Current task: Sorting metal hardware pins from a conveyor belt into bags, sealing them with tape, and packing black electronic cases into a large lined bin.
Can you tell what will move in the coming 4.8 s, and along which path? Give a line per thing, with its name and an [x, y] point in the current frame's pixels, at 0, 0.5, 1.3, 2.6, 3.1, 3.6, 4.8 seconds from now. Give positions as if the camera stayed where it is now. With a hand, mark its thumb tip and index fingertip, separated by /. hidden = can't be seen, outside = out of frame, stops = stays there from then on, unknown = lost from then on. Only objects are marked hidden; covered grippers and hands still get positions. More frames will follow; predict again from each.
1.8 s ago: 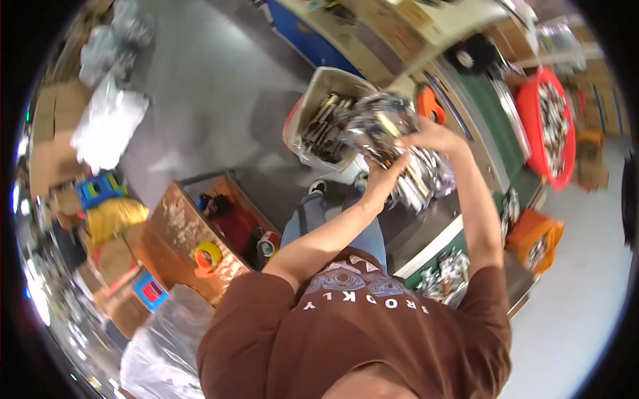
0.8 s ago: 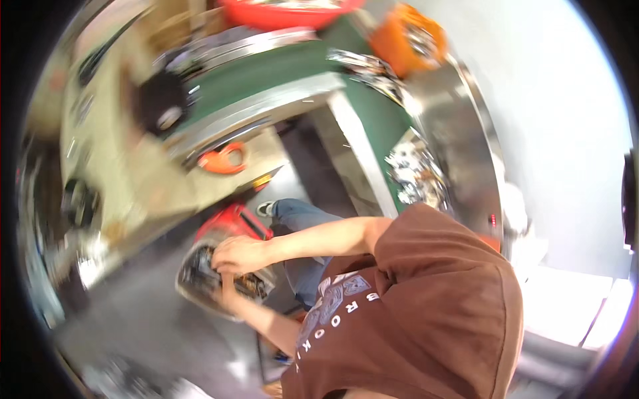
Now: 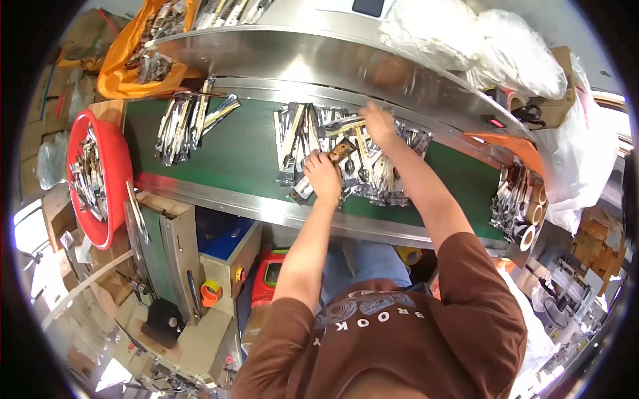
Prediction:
bundle of wrapped utensil packets: [511, 199] [511, 199] [511, 199] [450, 200] [440, 162] [440, 186] [268, 372]
large pile of wrapped utensil packets: [351, 158] [356, 156] [258, 144] [251, 143] stops
left hand: [337, 161]/[325, 154] [230, 107]/[221, 95] [175, 118]/[168, 115] [453, 226]/[439, 211] [421, 172]/[382, 149] [444, 195]/[425, 181] [277, 367]/[266, 362]
right hand: [368, 119]/[366, 116] [425, 156]/[432, 155] [244, 139]/[268, 128] [445, 220]/[443, 216] [505, 198]/[506, 203] [440, 188]/[435, 184] [270, 357]/[265, 350]

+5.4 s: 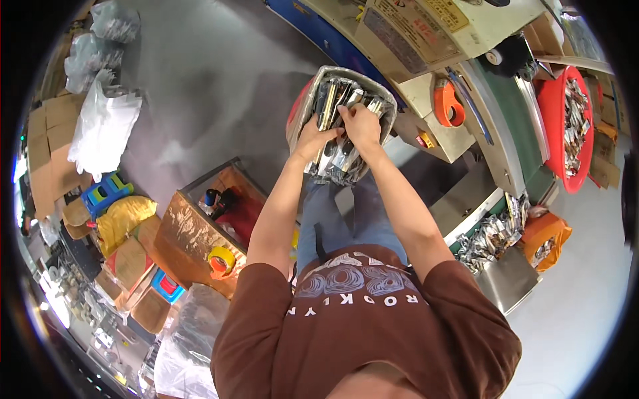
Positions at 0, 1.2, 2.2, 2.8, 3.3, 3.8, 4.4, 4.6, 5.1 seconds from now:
large pile of wrapped utensil packets: [487, 242] [487, 242] [487, 242] [487, 242] [487, 242] [487, 242] [430, 303] [439, 325] [432, 293]
orange-printed utensil packet: hidden hidden [495, 248] [508, 243] [417, 91] hidden hidden hidden hidden
orange-printed utensil packet: hidden hidden [504, 266] [520, 291] hidden hidden hidden hidden hidden
left hand: [341, 130]/[334, 116] [540, 160]/[544, 152] [498, 237]/[503, 239] [499, 245]/[497, 241] [429, 121]/[421, 116] [447, 164]/[455, 149] [457, 282]/[458, 286] [453, 313]/[454, 318] [484, 246]/[490, 235]
right hand: [345, 108]/[352, 115] [523, 250]/[522, 245] [509, 267]/[501, 268] [516, 305]/[514, 288] [473, 208]/[481, 201] [420, 261]/[411, 258] [400, 332]/[399, 331] [408, 339]/[407, 339] [400, 334]/[398, 333]

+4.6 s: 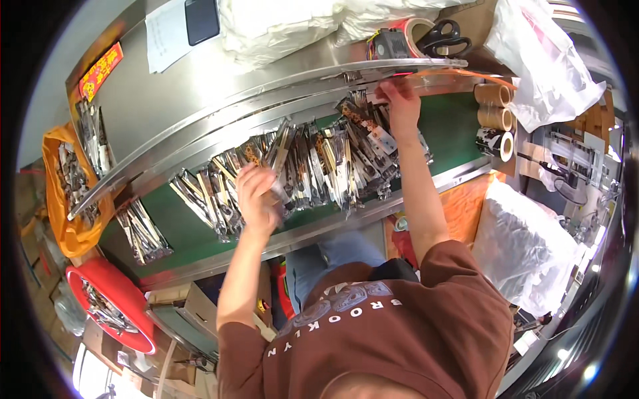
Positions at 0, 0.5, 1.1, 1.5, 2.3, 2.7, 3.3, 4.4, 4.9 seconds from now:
large pile of wrapped utensil packets: [312, 165] [293, 170] [320, 172] [193, 216] [129, 99] [104, 67] stops
small clear bag of utensil packets: [323, 356] [323, 356] [323, 356] [323, 356] [323, 356] [323, 356] [323, 356] [353, 357] [453, 297]
left hand: [270, 187]/[269, 175] [185, 197]/[175, 202] [322, 175]/[283, 166] [235, 264]/[182, 219] [113, 88]/[89, 101] [234, 269]/[228, 266] [356, 324]/[350, 313] [344, 355]/[350, 351] [435, 293]/[440, 292]
right hand: [387, 83]/[387, 80] [390, 91]/[390, 85] [328, 172]/[342, 149] [246, 217]/[240, 164] [142, 63]/[158, 44] [160, 267]/[153, 260] [324, 347]/[324, 363] [343, 360]/[348, 360] [449, 312]/[451, 314]

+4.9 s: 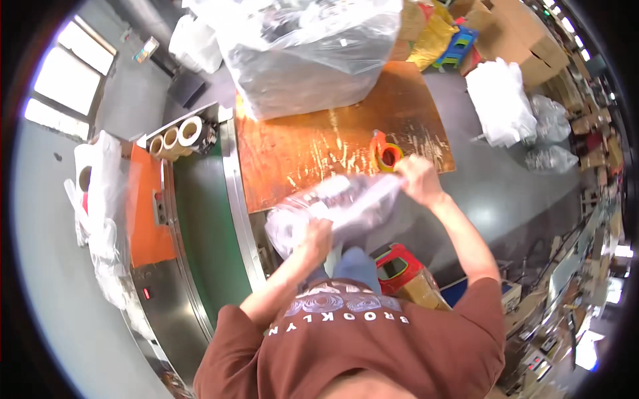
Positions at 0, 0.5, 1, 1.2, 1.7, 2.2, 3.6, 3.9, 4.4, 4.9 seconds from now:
small clear bag of utensil packets: [329, 211] [290, 149] [306, 162] [308, 163] [302, 162] [273, 161] hidden hidden hidden hidden
orange tape dispenser with yellow tape: [386, 155] [385, 144] [235, 149] [250, 150] [351, 151] [364, 151] [360, 159] stops
large clear sack filled with packets: [305, 50] [305, 50] [305, 50] [305, 50] [305, 50] [305, 50] [526, 124] [552, 175] [572, 197] [565, 183]
left hand: [327, 234]/[330, 223] [281, 154]/[285, 156] [292, 152]/[303, 152] [288, 149]/[295, 147] [280, 161]/[285, 160] [242, 149]/[231, 151] [518, 64]/[515, 63] [547, 139]/[547, 140] [573, 173]/[572, 174] [559, 177]/[556, 175]
right hand: [393, 182]/[401, 177] [383, 144]/[386, 144] [221, 152]/[234, 150] [233, 155]/[244, 153] [358, 152]/[365, 147] [359, 165]/[368, 153] [576, 163]/[573, 160] [573, 214]/[571, 213] [581, 225]/[580, 225] [576, 199]/[575, 199]

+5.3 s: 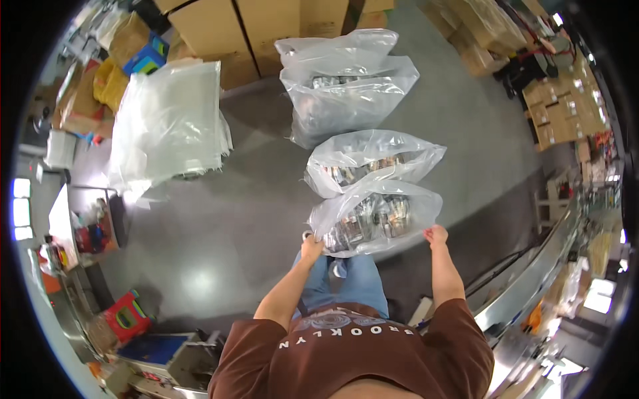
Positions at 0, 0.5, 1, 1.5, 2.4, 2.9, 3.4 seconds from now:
large clear sack filled with packets: [373, 217] [382, 194] [384, 195] [381, 184] [378, 173] [346, 193] hidden
left hand: [320, 239]/[315, 238] [336, 203]/[331, 205] [341, 195]/[336, 197] [345, 185]/[338, 184] [340, 171]/[336, 170] [313, 226]/[308, 226] [172, 290]/[175, 292]
right hand: [431, 224]/[429, 224] [451, 196]/[447, 197] [459, 190]/[455, 192] [455, 182]/[452, 182] [451, 173]/[447, 174] [298, 137]/[300, 139] [144, 168]/[158, 150]

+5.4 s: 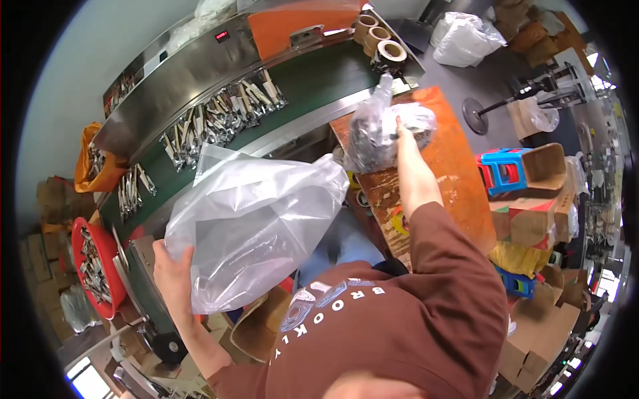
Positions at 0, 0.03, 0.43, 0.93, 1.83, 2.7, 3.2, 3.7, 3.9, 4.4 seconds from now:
small clear bag of utensil packets: [384, 132] [387, 132] [429, 146] [427, 154] [422, 174] [458, 183] [462, 186] hidden hidden hidden
large clear plastic sack: [255, 227] [256, 225] [257, 206] [224, 176] [469, 146] [461, 162] [467, 152] [476, 143] [456, 65] [456, 65]
left hand: [177, 244]/[165, 244] [177, 247]/[165, 246] [192, 215]/[176, 206] [303, 272]/[308, 249] [324, 53]/[301, 25] [446, 103]/[439, 105] [472, 89]/[459, 84] [400, 28]/[391, 11] [247, 18]/[232, 26] outside
right hand: [393, 118]/[396, 134] [392, 120]/[394, 133] [421, 178]/[418, 170] [300, 168]/[306, 150] [496, 185]/[514, 185] [477, 185]/[490, 191] [475, 186]/[485, 195] [509, 155]/[507, 168] [440, 30]/[440, 34] outside

